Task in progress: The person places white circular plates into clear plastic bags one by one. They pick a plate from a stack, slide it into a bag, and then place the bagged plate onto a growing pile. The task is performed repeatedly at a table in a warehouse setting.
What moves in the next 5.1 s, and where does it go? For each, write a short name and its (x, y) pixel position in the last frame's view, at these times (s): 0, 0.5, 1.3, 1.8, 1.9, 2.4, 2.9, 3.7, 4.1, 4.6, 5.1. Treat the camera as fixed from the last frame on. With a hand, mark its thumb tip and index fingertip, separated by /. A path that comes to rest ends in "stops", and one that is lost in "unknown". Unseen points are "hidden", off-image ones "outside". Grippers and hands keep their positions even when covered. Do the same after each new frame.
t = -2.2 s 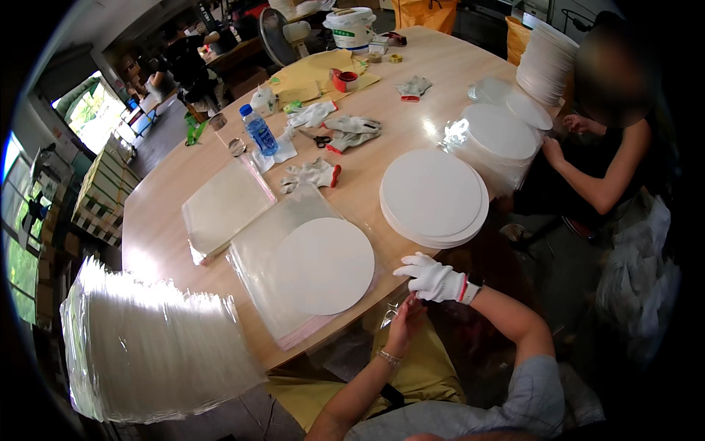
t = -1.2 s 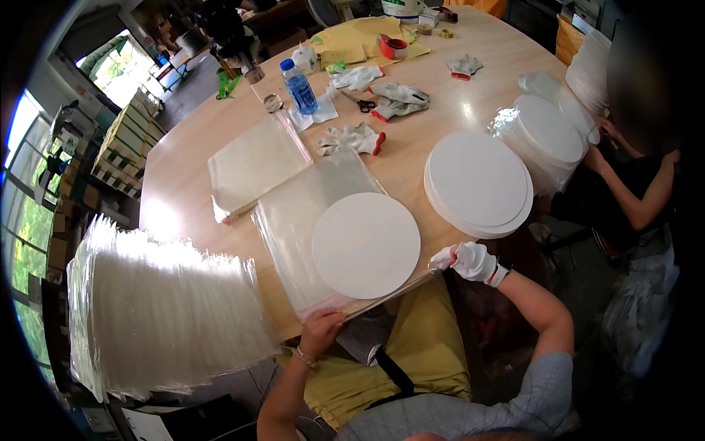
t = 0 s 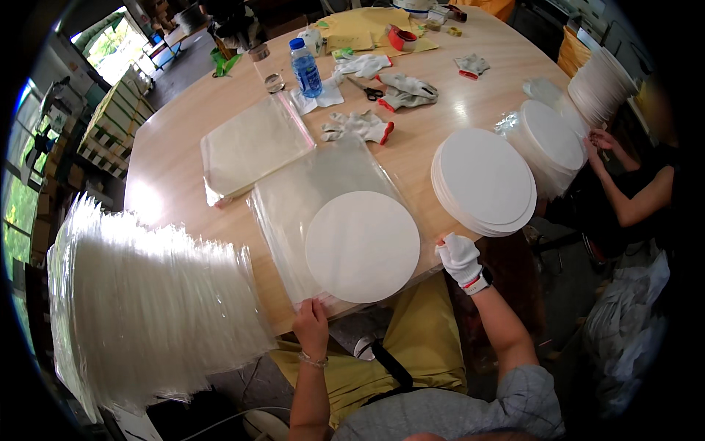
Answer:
white round plate: (362, 246) (362, 245) (368, 252) (369, 256) (369, 257) (36, 283) (67, 285) stops
clear plastic bag: (345, 232) (345, 232) (350, 239) (348, 238) (349, 242) (39, 292) (72, 295) stops
white round plate: (485, 175) (485, 175) (485, 175) (485, 175) (485, 175) (485, 175) (485, 175) (486, 175) (423, 234) (350, 219) (426, 287)
left hand: (317, 301)/(316, 304) (317, 298)/(316, 305) (373, 328)/(361, 314) (369, 304)/(373, 297) (364, 314)/(368, 304) (61, 377)/(46, 362) (82, 347)/(71, 323) (395, 295)/(399, 280) (379, 264)/(377, 243) (309, 253)/(296, 232) (330, 256)/(331, 249)
right hand: (439, 241)/(444, 240) (432, 234)/(439, 233) (417, 282)/(416, 264) (446, 257)/(442, 241) (437, 263)/(432, 240) (63, 292)/(66, 289) (118, 304)/(114, 298) (493, 228)/(489, 222) (470, 252)/(484, 231) (409, 224)/(403, 206) (478, 296)/(468, 286)

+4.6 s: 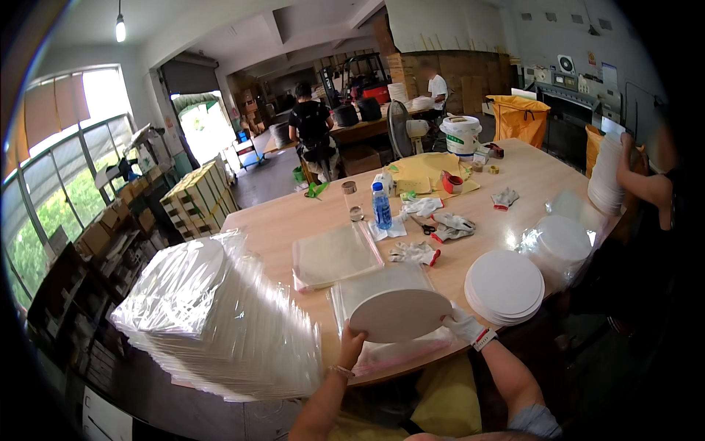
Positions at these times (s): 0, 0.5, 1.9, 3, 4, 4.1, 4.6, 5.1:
white round plate: (401, 315) (450, 362) (408, 331) (404, 325) (404, 325) (404, 325) (404, 325) (406, 336)
clear plastic bag: (386, 295) (383, 317) (383, 317) (392, 328) (393, 336) (397, 334) (393, 333) (393, 328)
left hand: (367, 334)/(361, 318) (381, 345)/(382, 341) (394, 347)/(394, 342) (375, 389)/(381, 388) (363, 400)/(377, 401) (361, 397)/(376, 399) (351, 401)/(348, 389) (357, 384)/(358, 390)
right hand: (443, 321)/(441, 309) (494, 366)/(486, 361) (437, 356)/(436, 354) (442, 368)/(435, 368) (539, 354)/(543, 348) (547, 388)/(549, 378) (455, 357)/(456, 355) (456, 346)/(459, 349)

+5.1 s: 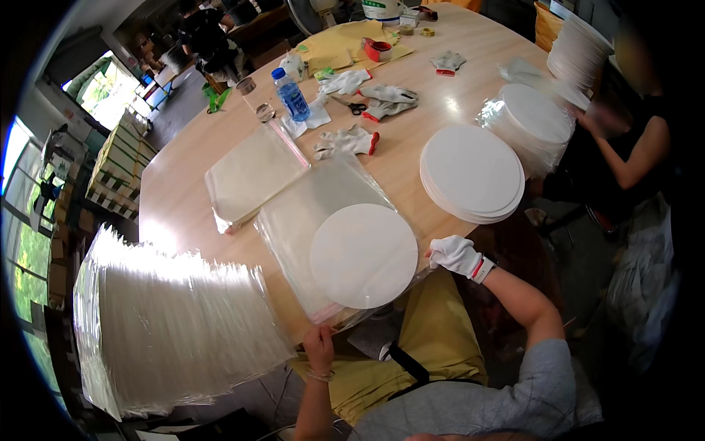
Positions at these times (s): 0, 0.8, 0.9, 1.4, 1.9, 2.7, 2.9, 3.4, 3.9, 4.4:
white round plate: (363, 256) (361, 257) (361, 255) (363, 259) (357, 254) (97, 309) (92, 319) stops
clear plastic bag: (345, 248) (344, 248) (344, 245) (345, 246) (342, 239) (103, 316) (95, 326) stops
left hand: (326, 325)/(331, 330) (350, 312)/(337, 304) (360, 313)/(349, 304) (368, 304)/(374, 301) (352, 296)/(357, 292) (98, 379)/(88, 382) unknown
right hand: (428, 254)/(432, 256) (420, 256)/(421, 245) (420, 270)/(415, 255) (397, 286)/(393, 278) (423, 238)/(417, 231) (89, 308)/(101, 313) (105, 301)/(117, 305) (375, 184)/(366, 192) (360, 100)/(361, 103) (353, 91)/(359, 86)

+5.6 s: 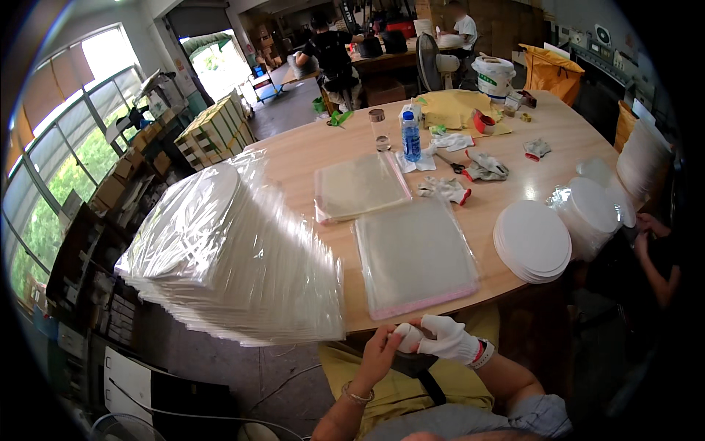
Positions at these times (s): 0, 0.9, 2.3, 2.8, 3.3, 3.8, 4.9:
white round plate: (535, 237) (535, 237) (535, 237) (535, 237) (536, 236) (536, 237) (425, 262)
crumpled white tissue: (408, 337) (406, 350) (456, 204) (432, 170) (430, 160) stops
left hand: (395, 333)/(400, 331) (393, 358)/(398, 350) (386, 317)/(368, 302) (386, 318)/(367, 302) (380, 321)/(364, 306) (415, 340)/(415, 332) (391, 279)/(384, 265)
right hand: (414, 345)/(406, 326) (409, 361)/(407, 345) (456, 200)/(454, 198) (445, 167)/(441, 164) (536, 267)/(539, 261) (538, 268)/(536, 264) (469, 270)/(469, 252)

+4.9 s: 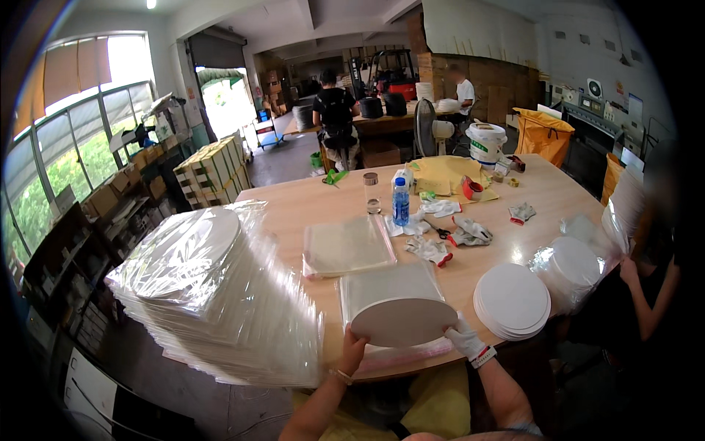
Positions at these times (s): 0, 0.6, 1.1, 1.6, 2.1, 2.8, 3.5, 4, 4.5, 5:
white round plate: (403, 322) (458, 365) (425, 354) (414, 331) (405, 314) (419, 363) (414, 327) stops
clear plastic bag: (392, 298) (392, 313) (391, 312) (389, 307) (387, 314) (410, 354) (409, 331) (406, 335) stops
left hand: (368, 336)/(363, 323) (390, 344)/(386, 340) (360, 336)/(360, 329) (355, 333)/(350, 327) (375, 329)/(375, 324) (424, 414)/(426, 404) (408, 397)/(408, 388) (379, 396)/(391, 399) (373, 404)/(380, 407) (357, 398)/(371, 404)
right hand: (446, 330)/(446, 314) (498, 374)/(490, 369) (467, 367)/(459, 365) (453, 344)/(449, 342) (434, 337)/(434, 335) (434, 397)/(433, 392) (430, 369)/(420, 369) (458, 358)/(459, 358) (394, 403)/(397, 400) (498, 389)/(506, 369)

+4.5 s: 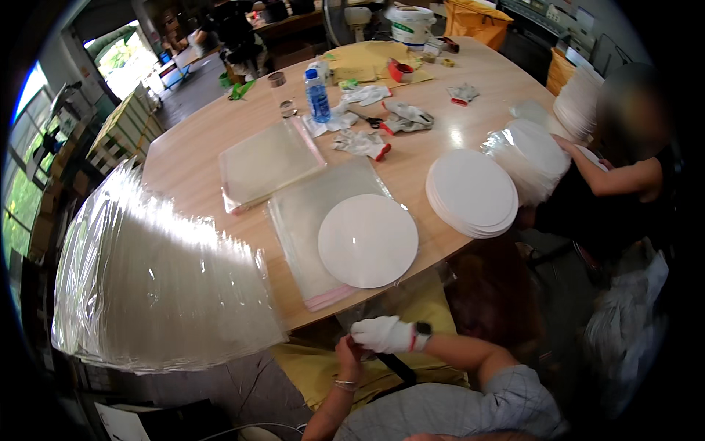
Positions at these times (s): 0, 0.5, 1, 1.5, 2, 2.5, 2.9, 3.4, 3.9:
clear plastic bag: (358, 251) (353, 254) (354, 253) (350, 245) (350, 243) (350, 242) (351, 242) (353, 243) (355, 234)
left hand: (350, 335)/(358, 335) (330, 335)/(348, 337) (336, 327)/(340, 317) (331, 320)/(336, 320) (324, 307)/(327, 316) (328, 303)/(325, 311) (350, 300)/(333, 285) (385, 321)/(387, 317) (363, 278)/(373, 282)
right hand: (371, 333)/(373, 329) (476, 288)/(479, 266) (436, 275)/(437, 273) (437, 262)/(436, 263) (431, 251)/(434, 254) (427, 251)/(434, 255) (415, 262)/(417, 244) (414, 273)/(411, 260) (435, 232)/(430, 237)

